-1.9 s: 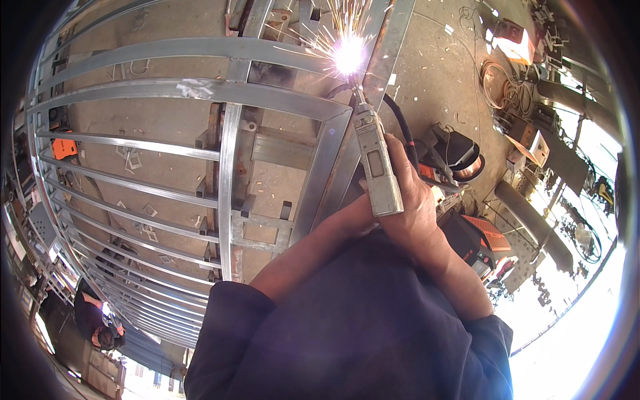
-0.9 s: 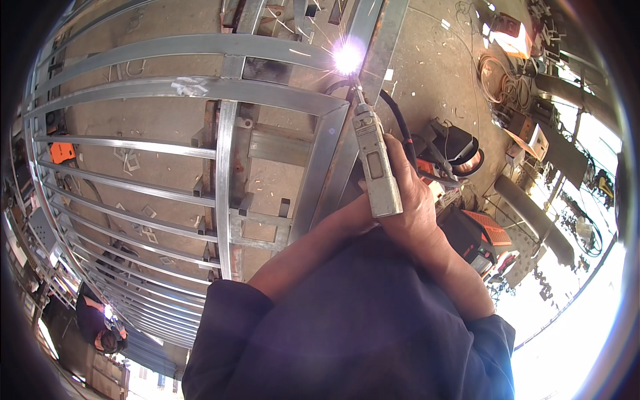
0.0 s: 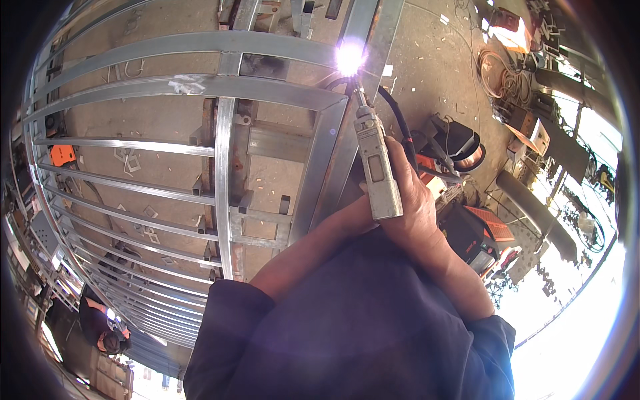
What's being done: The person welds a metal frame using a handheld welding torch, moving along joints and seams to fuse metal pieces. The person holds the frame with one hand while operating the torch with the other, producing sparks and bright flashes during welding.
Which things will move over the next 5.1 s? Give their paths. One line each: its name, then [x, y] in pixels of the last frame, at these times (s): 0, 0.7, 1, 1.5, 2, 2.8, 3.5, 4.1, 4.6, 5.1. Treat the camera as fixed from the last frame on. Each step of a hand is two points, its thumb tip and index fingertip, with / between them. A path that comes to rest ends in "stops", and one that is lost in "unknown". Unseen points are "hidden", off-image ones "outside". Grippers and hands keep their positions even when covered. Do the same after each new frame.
gray handheld welding torch: [375, 159] [377, 164] [378, 171] [374, 159] [374, 154] [375, 157] [383, 168] stops
left hand: [405, 209]/[415, 190] [401, 214]/[412, 203] [402, 223]/[414, 211] [402, 211]/[414, 192] [403, 204]/[415, 186] [406, 206]/[417, 189] [409, 217]/[421, 200] [413, 216]/[427, 200] [408, 220]/[423, 202] [409, 221]/[423, 203]
right hand: [370, 189]/[394, 138] [371, 193]/[394, 145] [373, 199]/[396, 151] [369, 189]/[393, 138] [368, 183]/[390, 131] [370, 187]/[392, 135] [378, 194]/[397, 143] stops

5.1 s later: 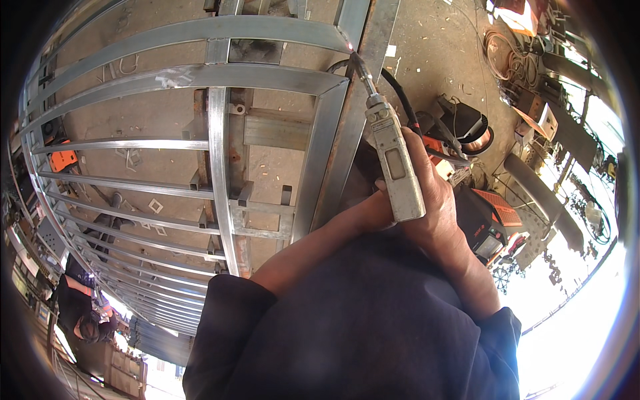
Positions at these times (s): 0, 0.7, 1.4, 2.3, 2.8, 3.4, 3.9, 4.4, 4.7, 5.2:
gray handheld welding torch: [392, 155] [390, 155] [394, 158] [405, 156] stops
left hand: [417, 211]/[432, 191] [421, 200]/[432, 181] [415, 213]/[430, 192] [421, 200]/[438, 187] [425, 204]/[439, 183] [427, 203]/[439, 182] [424, 199]/[437, 183] [423, 198]/[439, 184] [424, 194]/[440, 183] [427, 205]/[440, 183]

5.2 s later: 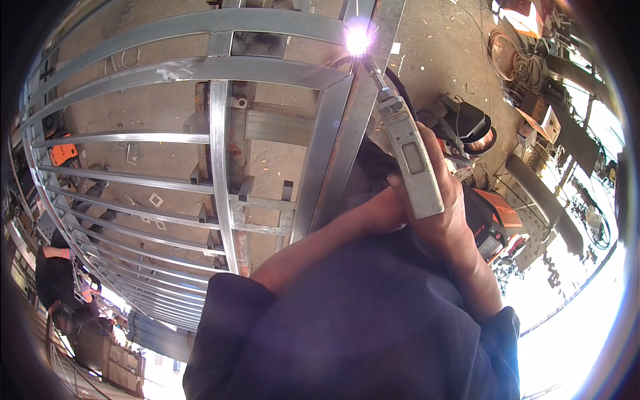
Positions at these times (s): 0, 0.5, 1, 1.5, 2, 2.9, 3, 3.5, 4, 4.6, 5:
left hand: [430, 204]/[443, 182] [433, 202]/[445, 181] [427, 208]/[441, 187] [425, 209]/[437, 188] [425, 209]/[437, 187] [430, 203]/[442, 181] [430, 204]/[442, 185] [428, 210]/[441, 187] [423, 211]/[437, 186] [418, 217]/[433, 193] [422, 216]/[434, 193]

